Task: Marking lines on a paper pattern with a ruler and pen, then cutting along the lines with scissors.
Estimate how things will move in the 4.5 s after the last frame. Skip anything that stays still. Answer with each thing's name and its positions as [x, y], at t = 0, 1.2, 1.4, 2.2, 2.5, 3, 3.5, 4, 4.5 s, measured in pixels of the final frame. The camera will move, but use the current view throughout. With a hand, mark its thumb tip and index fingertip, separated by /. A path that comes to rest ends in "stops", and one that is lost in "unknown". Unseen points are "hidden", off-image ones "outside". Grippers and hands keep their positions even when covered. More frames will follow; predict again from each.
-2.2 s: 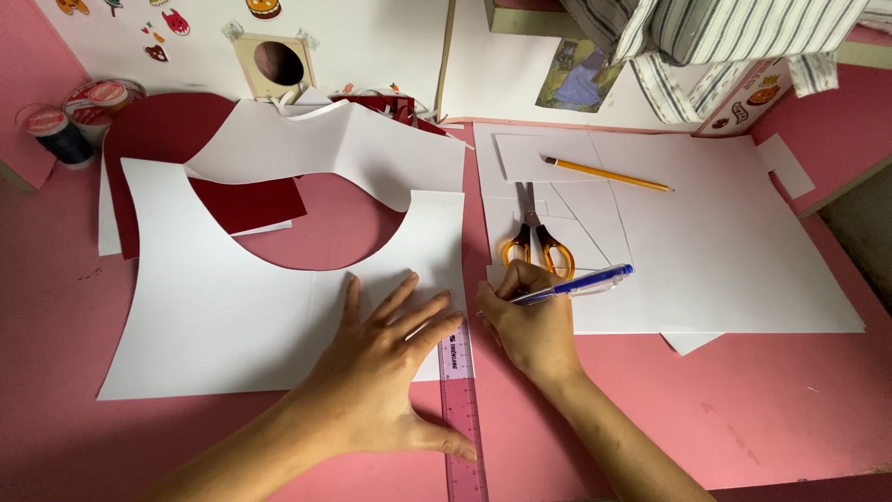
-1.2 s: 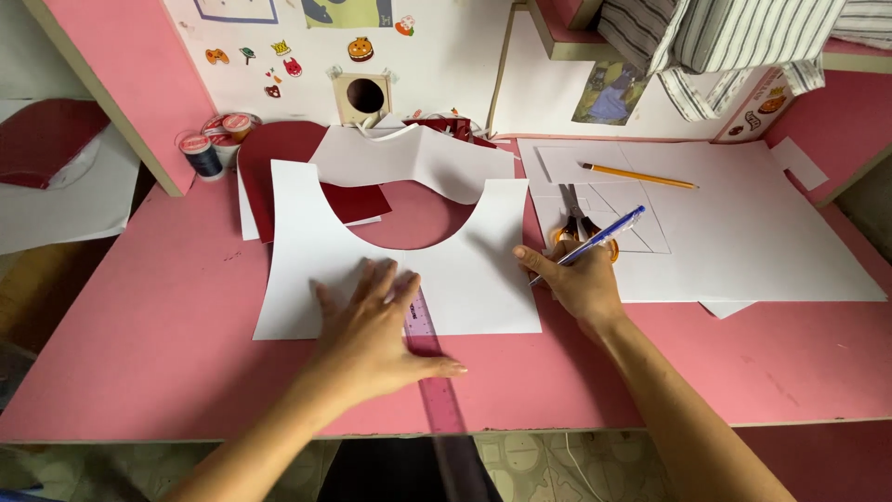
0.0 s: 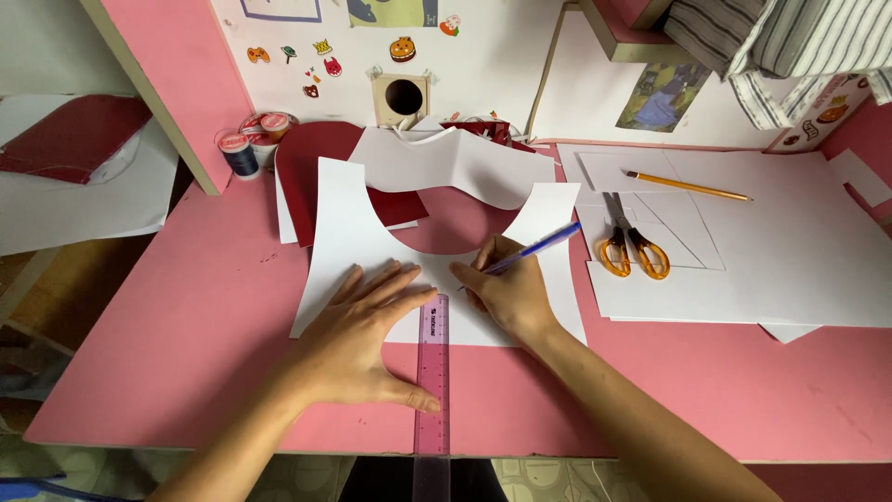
pink transparent ruler: [432, 400] [432, 375] [432, 377] [430, 381] stops

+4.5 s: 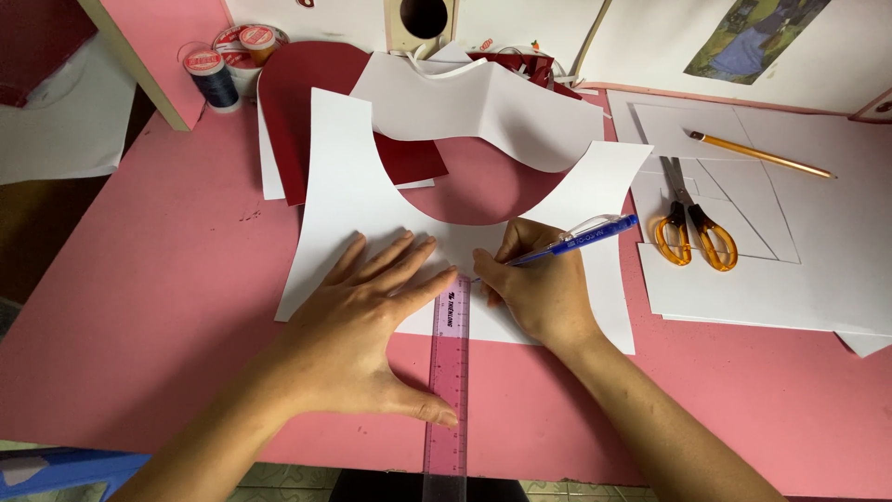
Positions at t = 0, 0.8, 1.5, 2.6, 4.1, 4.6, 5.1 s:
pink transparent ruler: [447, 393] [447, 395] [447, 393] [387, 394] [412, 454] stops
blue ballpoint pen: [560, 247] [555, 248] [551, 246] [626, 253] [656, 260] [653, 260] [512, 272]
white paper pattern with round cutout: [464, 250] [464, 250] [464, 250] [502, 258] [513, 280] [514, 281] [533, 286]
left hand: [449, 429]/[454, 276] [449, 427]/[454, 275] [451, 427]/[455, 273] [393, 389]/[391, 251] [411, 448]/[421, 310] [409, 459]/[418, 313] [408, 462]/[413, 311]
right hand: [476, 257]/[509, 276] [478, 259]/[509, 278] [472, 257]/[508, 277] [523, 252]/[569, 281] [548, 254]/[596, 280] [542, 254]/[590, 280] [418, 274]/[456, 292]

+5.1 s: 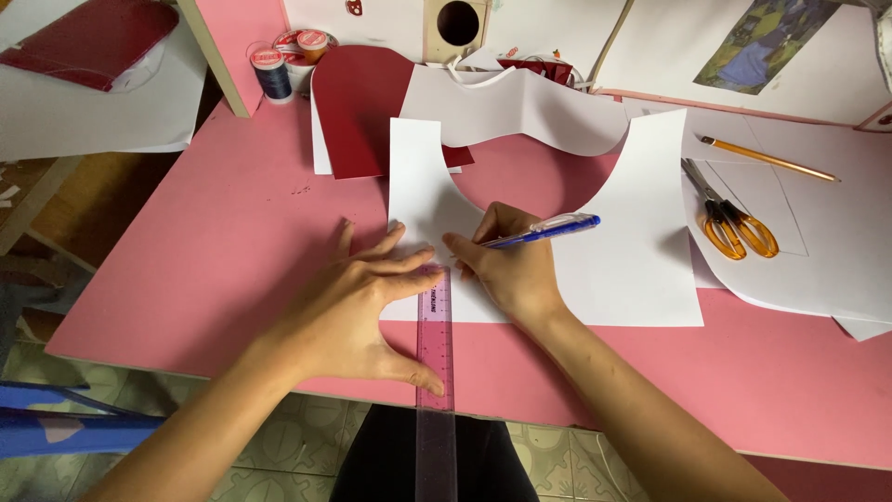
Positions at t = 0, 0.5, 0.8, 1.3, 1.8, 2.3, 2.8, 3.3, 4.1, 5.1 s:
pink transparent ruler: [435, 386] [434, 380] [435, 381] [434, 382] [435, 383] [432, 386] [352, 389] [349, 396] [356, 391] [350, 387]
blue ballpoint pen: [531, 237] [526, 232] [524, 231] [523, 232] [523, 231] [534, 231] [535, 232] [511, 250] [474, 239] [459, 250]
left hand: [434, 396]/[443, 271] [436, 398]/[442, 268] [436, 397]/[442, 269] [437, 395]/[442, 268] [437, 395]/[440, 270] [433, 396]/[442, 271] [357, 377]/[378, 261] [352, 395]/[368, 266] [361, 391]/[381, 276] [351, 404]/[368, 285]
right hand: [448, 238]/[481, 253] [460, 248]/[486, 259] [460, 250]/[487, 260] [461, 250]/[485, 260] [464, 252]/[486, 259] [468, 248]/[490, 258] [468, 247]/[489, 256] [428, 240]/[455, 268] [389, 233]/[424, 260] [378, 253]/[410, 264]

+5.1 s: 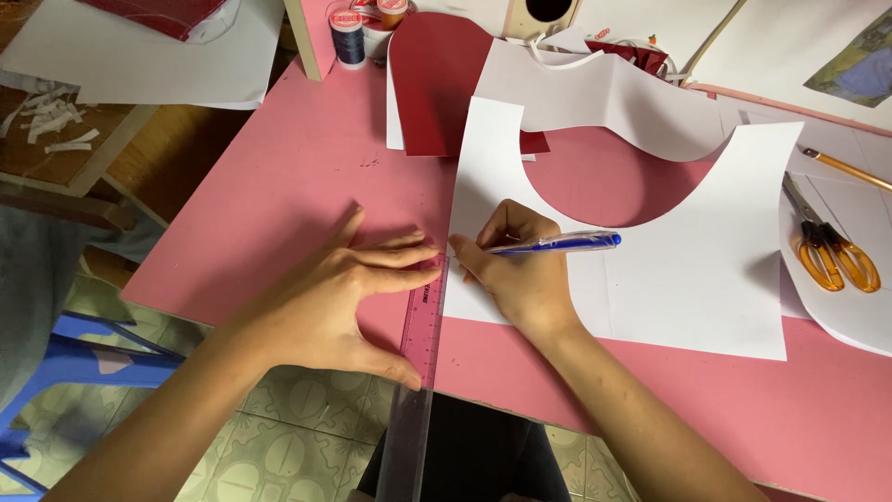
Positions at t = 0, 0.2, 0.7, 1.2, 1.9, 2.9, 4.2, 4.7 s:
pink transparent ruler: [415, 374] [416, 373] [416, 371] [414, 372] [416, 372] [391, 340] [429, 336] [255, 357]
blue ballpoint pen: [541, 247] [541, 243] [542, 238] [532, 239] [531, 238] [636, 304] [852, 341] [803, 212]
white paper pattern with round cutout: [613, 261] [613, 261] [613, 261] [613, 261] [613, 261] [559, 293] [591, 205] [557, 199]
left hand: [416, 392]/[440, 271] [416, 390]/[440, 270] [416, 390]/[440, 270] [416, 392]/[441, 270] [416, 391]/[440, 271] [394, 308]/[387, 187] [362, 172]/[381, 185] [251, 219]/[270, 237]
right hand: [453, 239]/[487, 255] [455, 234]/[489, 256] [459, 230]/[494, 258] [450, 233]/[485, 261] [453, 235]/[482, 261] [569, 242]/[571, 273] [756, 260]/[796, 311] [699, 178]/[764, 203]

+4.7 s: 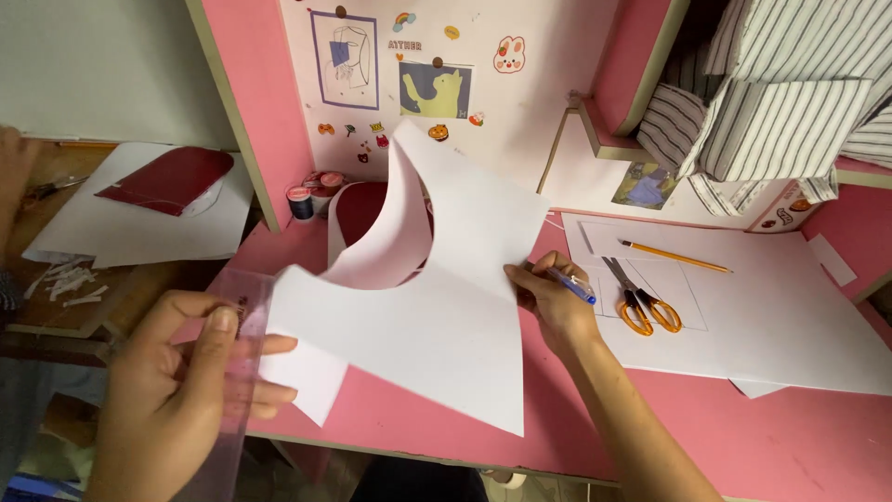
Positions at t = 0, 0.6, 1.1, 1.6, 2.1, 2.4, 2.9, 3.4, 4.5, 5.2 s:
pink transparent ruler: [227, 390] [309, 352] [433, 332] [530, 366] [534, 373] [533, 373] [534, 372] [535, 372] [535, 383] [535, 387]
blue ballpoint pen: [564, 282] [633, 323] [578, 312] [593, 304] [641, 306] [636, 294] [601, 300] [600, 301] [574, 329] [570, 331]
white paper pattern with round cutout: [439, 293] [538, 323] [510, 313] [539, 310] [551, 324] stops
left hand: [230, 315]/[238, 326] [393, 308]/[371, 297] [466, 243]/[468, 236] [540, 383]/[529, 296] [531, 401]/[541, 307] [531, 408]/[540, 308] stops
right hand: [510, 269]/[542, 279] [594, 313]/[610, 316] [557, 296]/[569, 297] [561, 281]/[581, 293] [638, 268]/[618, 283] [592, 265]/[608, 295] [555, 295]/[574, 309] [556, 297]/[572, 310] [552, 307]/[566, 321] [552, 310]/[562, 321]

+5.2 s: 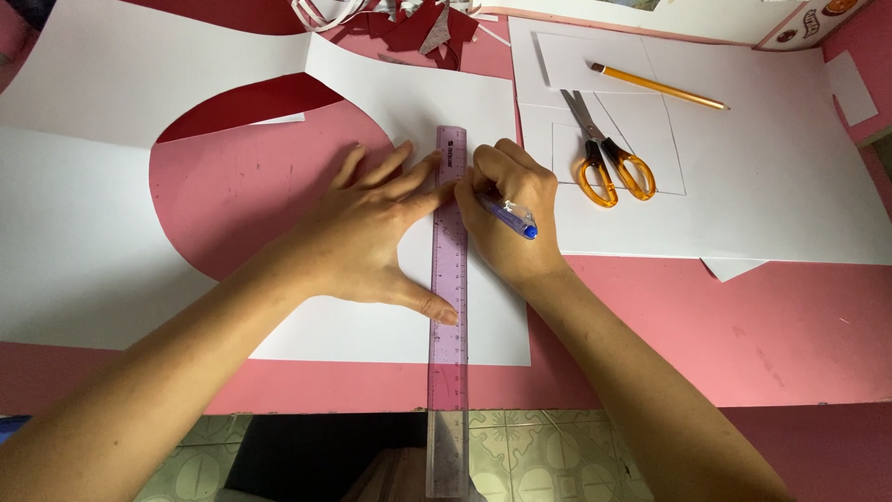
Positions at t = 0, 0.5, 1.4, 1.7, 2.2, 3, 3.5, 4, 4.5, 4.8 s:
pink transparent ruler: [449, 296] [435, 297] [441, 311] [452, 341] [464, 302] [448, 294] [449, 290] [449, 295] stops
blue ballpoint pen: [502, 212] [575, 166] [606, 142] [605, 142] [596, 144] [551, 162] [546, 164] [525, 182] [521, 196] [518, 201]
left hand: [451, 327]/[454, 182] [438, 319]/[457, 173] [424, 294]/[472, 331] [448, 382]/[484, 392] [468, 328]/[459, 199] [452, 337]/[458, 195] [452, 336]/[458, 199] [452, 338]/[455, 202] stops
right hand: [478, 180]/[491, 199] [523, 118]/[528, 157] [618, 88]/[553, 112] [609, 90]/[548, 113] [611, 90]/[534, 111] [477, 156]/[507, 176] [477, 160]/[500, 182] [475, 169]/[502, 190] [477, 174]/[501, 197] [480, 182]/[499, 201]

